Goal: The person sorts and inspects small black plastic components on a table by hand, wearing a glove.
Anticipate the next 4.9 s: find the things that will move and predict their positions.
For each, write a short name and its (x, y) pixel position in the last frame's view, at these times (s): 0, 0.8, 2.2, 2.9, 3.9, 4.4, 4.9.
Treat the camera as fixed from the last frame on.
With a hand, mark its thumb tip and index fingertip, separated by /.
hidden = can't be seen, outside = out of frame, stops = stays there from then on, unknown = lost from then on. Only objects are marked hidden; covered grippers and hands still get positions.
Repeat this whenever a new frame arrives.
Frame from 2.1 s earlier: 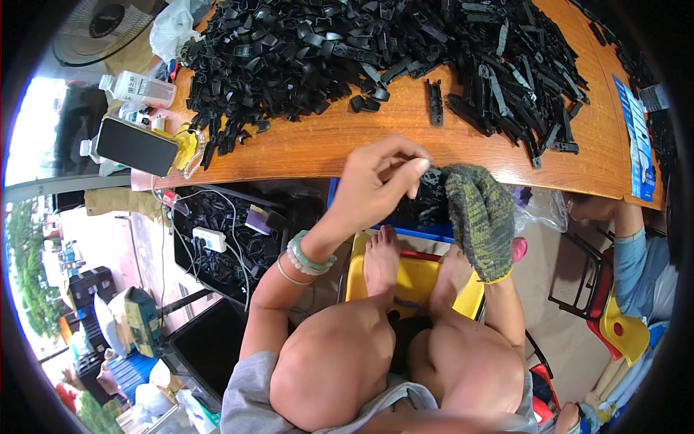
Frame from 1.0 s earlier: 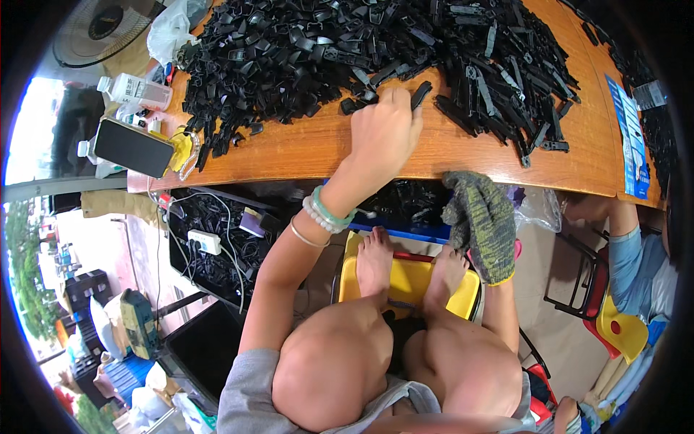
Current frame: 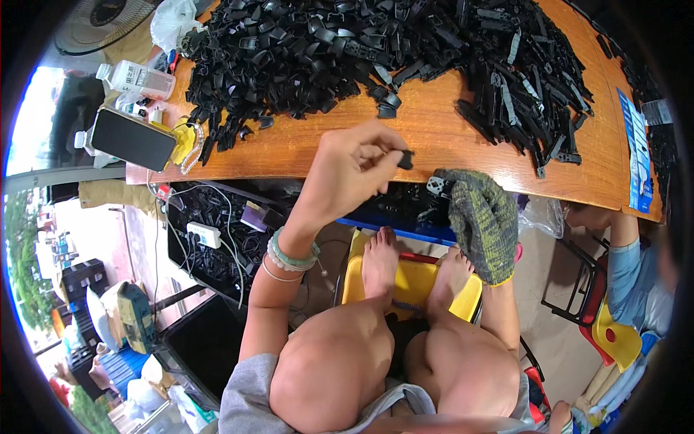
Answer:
long black plastic strip: (439, 186) (441, 201) hidden hidden hidden hidden hidden
small black plastic cap: (387, 112) (387, 112) (392, 103) (398, 142) hidden hidden hidden
long black plastic strip: hidden hidden (470, 149) (442, 171) (446, 184) hidden hidden
left hand: (394, 151)/(392, 150) (432, 161)/(415, 194) (381, 104)/(377, 98) (387, 137)/(394, 127) (442, 147)/(431, 179) (484, 98)/(460, 86) (452, 186)/(445, 176)
right hand: (459, 186)/(446, 175) (452, 215)/(445, 200) (471, 170)/(467, 150) (455, 183)/(446, 171) (456, 199)/(447, 185) (450, 206)/(445, 197) (467, 176)/(457, 160)

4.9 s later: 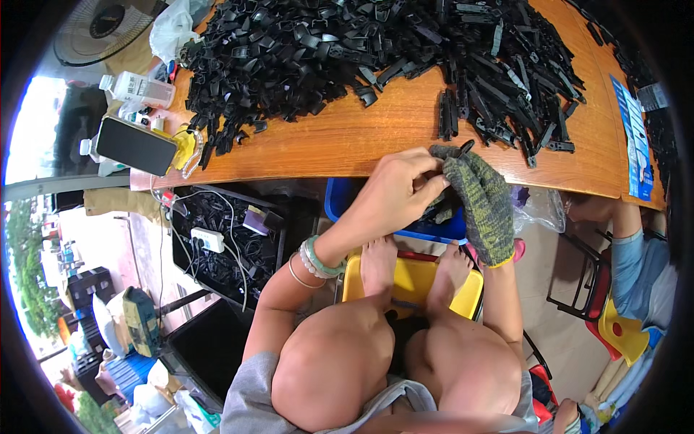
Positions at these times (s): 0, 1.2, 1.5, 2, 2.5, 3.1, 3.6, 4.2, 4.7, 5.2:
long black plastic strip: (462, 151) (436, 159) (431, 162) (431, 170) hidden hidden hidden hidden hidden hidden
small black plastic cap: (368, 97) (381, 124) (416, 149) hidden hidden hidden hidden hidden hidden hidden
small black plastic cap: hidden (390, 101) (390, 101) (390, 101) (390, 101) (391, 102) (392, 102) (425, 143) (420, 144) hidden
long black plastic strip: (453, 114) (453, 114) (453, 114) (453, 114) (453, 114) (439, 108) (441, 144) (436, 148) (432, 154) (432, 169)
left hand: (446, 180)/(440, 171) (379, 122)/(378, 121) (408, 146)/(408, 155) (421, 135)/(410, 165) (457, 129)/(434, 123) (432, 120)/(420, 112) (393, 103)/(387, 94) (431, 147)/(431, 145) (413, 146)/(417, 165) (425, 135)/(407, 172)
right hand: (460, 169)/(451, 155) (455, 174)/(445, 165) (455, 178)/(444, 164) (446, 193)/(443, 175) (455, 202)/(452, 193) (472, 165)/(458, 154) (454, 166)/(443, 150) (447, 166)/(448, 144) (454, 176)/(448, 159) (445, 192)/(441, 176)

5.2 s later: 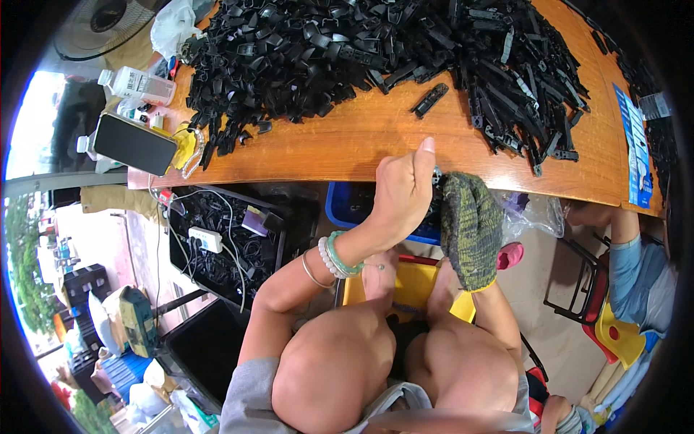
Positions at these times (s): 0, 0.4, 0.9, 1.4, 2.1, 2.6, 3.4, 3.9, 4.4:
long black plastic strip: (429, 100) (429, 102) (453, 141) (423, 136) (434, 162) (457, 169) (490, 181) (450, 193) (447, 199)
small black plastic cap: hidden hidden hidden hidden hidden (466, 175) (445, 169) (439, 177) hidden
left hand: (429, 142)/(411, 179) (434, 114)/(416, 101) (356, 68)/(347, 50) (381, 63)/(366, 49) (382, 101)/(375, 84) (364, 118)/(359, 98) (439, 165)/(440, 163) (429, 177)/(427, 186) (438, 164)/(431, 192)
right hand: (448, 199)/(444, 183) (447, 213)/(443, 201) (453, 162)/(446, 143) (411, 148)/(400, 147) (414, 172)/(408, 156) (413, 200)/(407, 179) (493, 203)/(501, 173) (457, 225)/(453, 204) (455, 226)/(451, 205)

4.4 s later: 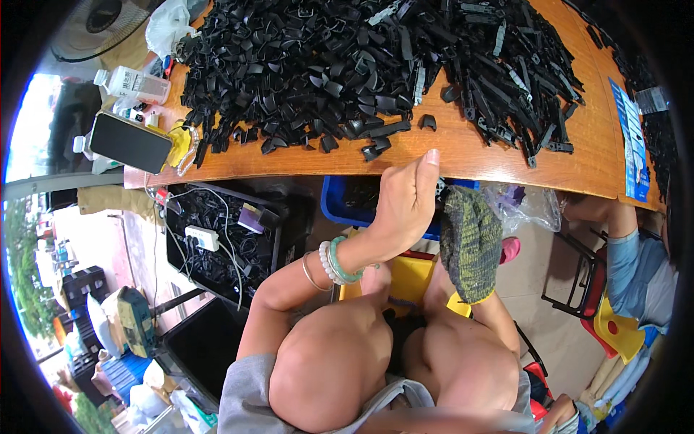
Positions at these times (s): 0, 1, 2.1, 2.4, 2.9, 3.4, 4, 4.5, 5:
small black plastic cap: (427, 123) (427, 123) (427, 123) (427, 123) (427, 123) hidden hidden hidden (435, 164)
small black plastic cap: (370, 153) hidden (365, 158) (404, 167) hidden hidden hidden hidden hidden
long black plastic strip: hidden (471, 159) (446, 163) (430, 181) (417, 188) hidden hidden hidden hidden
long black plastic strip: hidden hidden (454, 102) (454, 102) (454, 102) (454, 102) (473, 151) (473, 168) (452, 169)
left hand: (431, 155)/(425, 184) (461, 111)/(468, 100) (356, 156)/(357, 149) (396, 171)/(401, 171) (409, 153)/(401, 182) (430, 139)/(428, 129) (458, 152)/(458, 135) (434, 135)/(438, 128) (435, 170)/(439, 162)
right hand: (450, 218)/(445, 197) (484, 173)/(474, 159) (457, 175)/(458, 157) (440, 197)/(438, 177) (431, 214)/(424, 197) (444, 209)/(440, 195) (481, 171)/(471, 159) (493, 169)/(477, 161) (469, 177)/(458, 163)

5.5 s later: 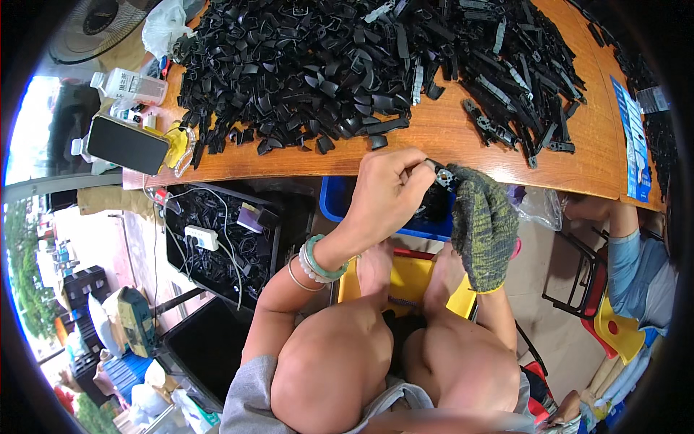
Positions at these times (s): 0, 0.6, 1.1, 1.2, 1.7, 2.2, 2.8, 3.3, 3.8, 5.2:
small black plastic cap: (377, 141) (377, 141) (377, 141) (378, 141) (381, 142) (394, 139) (407, 148) (427, 165) hidden hidden
long black plastic strip: (497, 131) (497, 131) (468, 187) (459, 179) (434, 183) (435, 183) (435, 180) (439, 177) hidden hidden
long black plastic strip: (475, 117) (475, 117) (475, 117) (475, 117) (475, 117) (475, 117) (475, 117) (475, 117) (475, 117) (460, 160)
left hand: (422, 166)/(408, 180) (462, 145)/(454, 143) (456, 195)/(462, 183) (398, 158)/(405, 149) (391, 146)/(374, 137) (394, 159)/(393, 146) (401, 145)/(402, 138) (420, 165)/(416, 179) (438, 153)/(431, 185) (434, 111)/(436, 97)
right hand: (462, 187)/(459, 170) (450, 206)/(450, 194) (485, 187)/(478, 170) (478, 181)/(465, 174) (453, 183)/(442, 178) (456, 180)/(443, 177) (457, 179)/(447, 169) (459, 184)/(451, 173) (447, 199)/(448, 188) (468, 175)/(459, 161)

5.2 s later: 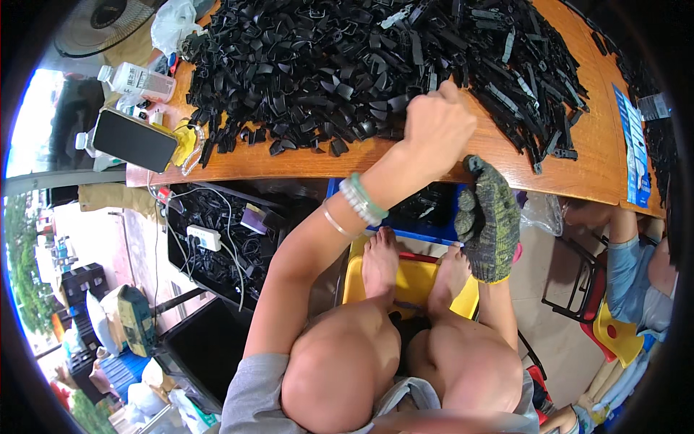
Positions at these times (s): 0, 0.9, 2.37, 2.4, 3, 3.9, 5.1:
long black plastic strip: (473, 166) (485, 176) hidden hidden hidden hidden hidden
long black plastic strip: (390, 135) (390, 135) (408, 144) (408, 145) (439, 169) (425, 172) hidden
small black plastic cap: hidden hidden hidden hidden (386, 129) (413, 162) hidden
left hand: (446, 118)/(449, 105) (459, 152)/(455, 149) (394, 149)/(397, 134) (391, 150)/(394, 134) (376, 127)/(379, 124) (405, 161)/(401, 168) (382, 129)/(383, 121)
right hand: (479, 181)/(470, 167) (497, 189)/(491, 174) (458, 210)/(457, 190) (458, 207)/(459, 186) (441, 189)/(445, 171) (440, 190)/(430, 180) (455, 200)/(450, 196)

